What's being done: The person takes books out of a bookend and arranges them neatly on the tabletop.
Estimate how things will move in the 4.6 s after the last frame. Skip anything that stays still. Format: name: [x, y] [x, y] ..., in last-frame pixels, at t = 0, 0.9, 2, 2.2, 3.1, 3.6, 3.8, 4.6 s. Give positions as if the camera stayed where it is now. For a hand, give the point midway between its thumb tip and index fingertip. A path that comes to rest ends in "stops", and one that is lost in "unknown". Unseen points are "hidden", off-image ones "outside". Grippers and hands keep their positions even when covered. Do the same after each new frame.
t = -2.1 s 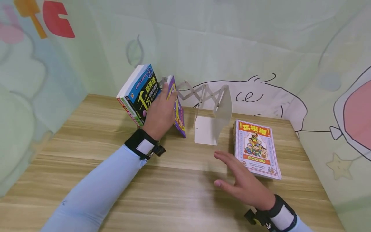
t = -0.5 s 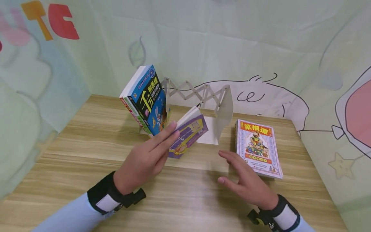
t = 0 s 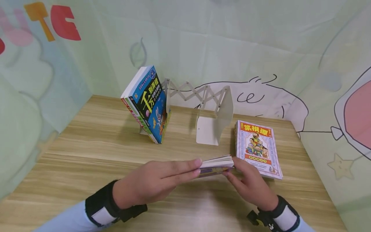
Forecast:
purple book with yellow cartoon cover: [209, 168] [242, 145] [259, 147] stops
left hand: [186, 175] [175, 158] [178, 162] [178, 162] [178, 160] [179, 160] [180, 161] [150, 109]
right hand: [215, 166] [251, 150] [269, 146] [272, 146] [234, 146] [209, 159] [207, 163] [210, 164]

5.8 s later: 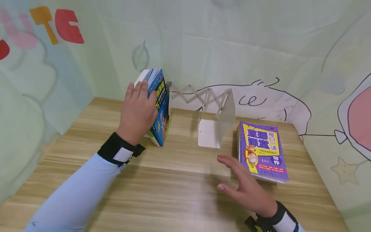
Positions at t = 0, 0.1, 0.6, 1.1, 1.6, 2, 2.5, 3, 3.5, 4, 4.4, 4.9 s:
blue book with rabbit cover: [159, 106] [159, 106] [159, 106] [159, 107] [155, 109] [150, 115] [156, 133] [190, 174] [195, 191] [195, 186] [194, 183] [193, 184]
left hand: [148, 99] [149, 100] [149, 105] [149, 109] [146, 125] [141, 138] [136, 146] [160, 181] [168, 189] [167, 160] [162, 158] [166, 159]
right hand: [210, 170] [210, 170] [209, 172] [210, 173] [210, 172] [213, 172] [213, 172] [210, 171] [208, 188] [209, 183] [205, 180] [202, 180]

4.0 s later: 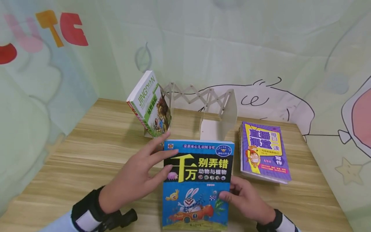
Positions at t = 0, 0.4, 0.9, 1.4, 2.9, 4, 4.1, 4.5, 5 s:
green and white book with lion cover: [151, 107] [151, 107] [151, 107] [151, 107] [151, 107] [157, 108] [158, 108] [164, 108] [165, 106]
left hand: [169, 160] [165, 158] [168, 158] [172, 160] [166, 144] [143, 101] [145, 101] [155, 104] [163, 113]
right hand: [211, 183] [207, 180] [204, 180] [212, 180] [207, 167] [207, 169] [207, 169] [207, 170] [205, 172]

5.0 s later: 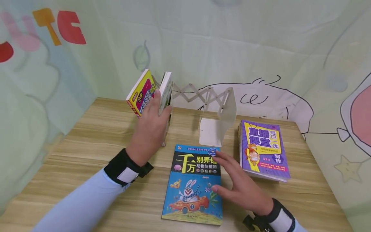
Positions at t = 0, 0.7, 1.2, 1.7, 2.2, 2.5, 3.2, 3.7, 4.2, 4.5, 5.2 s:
green and white book with lion cover: [165, 105] [161, 108] [157, 111] [153, 116] [151, 126] [163, 144] [186, 185] [191, 178] [195, 178] [194, 182] [194, 182]
left hand: [162, 113] [155, 121] [148, 128] [138, 132] [127, 143] [131, 157] [158, 170] [161, 144] [159, 144] [161, 147] [166, 151]
right hand: [205, 170] [204, 171] [204, 172] [206, 171] [208, 170] [208, 168] [208, 185] [210, 181] [209, 181] [207, 185] [213, 180]

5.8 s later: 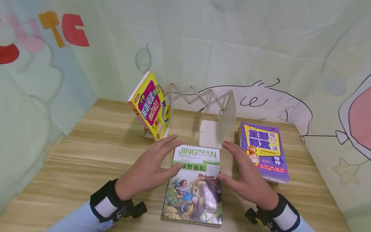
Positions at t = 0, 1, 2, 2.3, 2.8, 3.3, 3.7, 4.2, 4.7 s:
yellow book with pink title panel: [151, 107] [152, 107] [155, 109] [157, 109] [157, 111] [151, 116] [149, 119] [150, 127] [186, 170]
left hand: [176, 152] [139, 95] [149, 103] [151, 107] [151, 119] [138, 121] [134, 127] [133, 139] [161, 169]

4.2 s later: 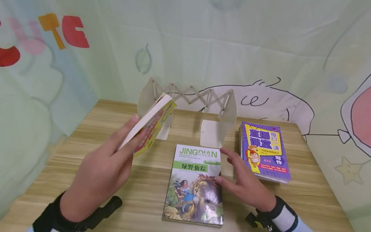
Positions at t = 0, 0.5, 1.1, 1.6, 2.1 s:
yellow book with pink title panel: [149, 128] [185, 171] [191, 175] [202, 169] [198, 177]
left hand: [132, 140] [160, 170] [168, 156] [158, 138] [160, 140]
right hand: [211, 162] [214, 161] [213, 175] [213, 172] [210, 178]

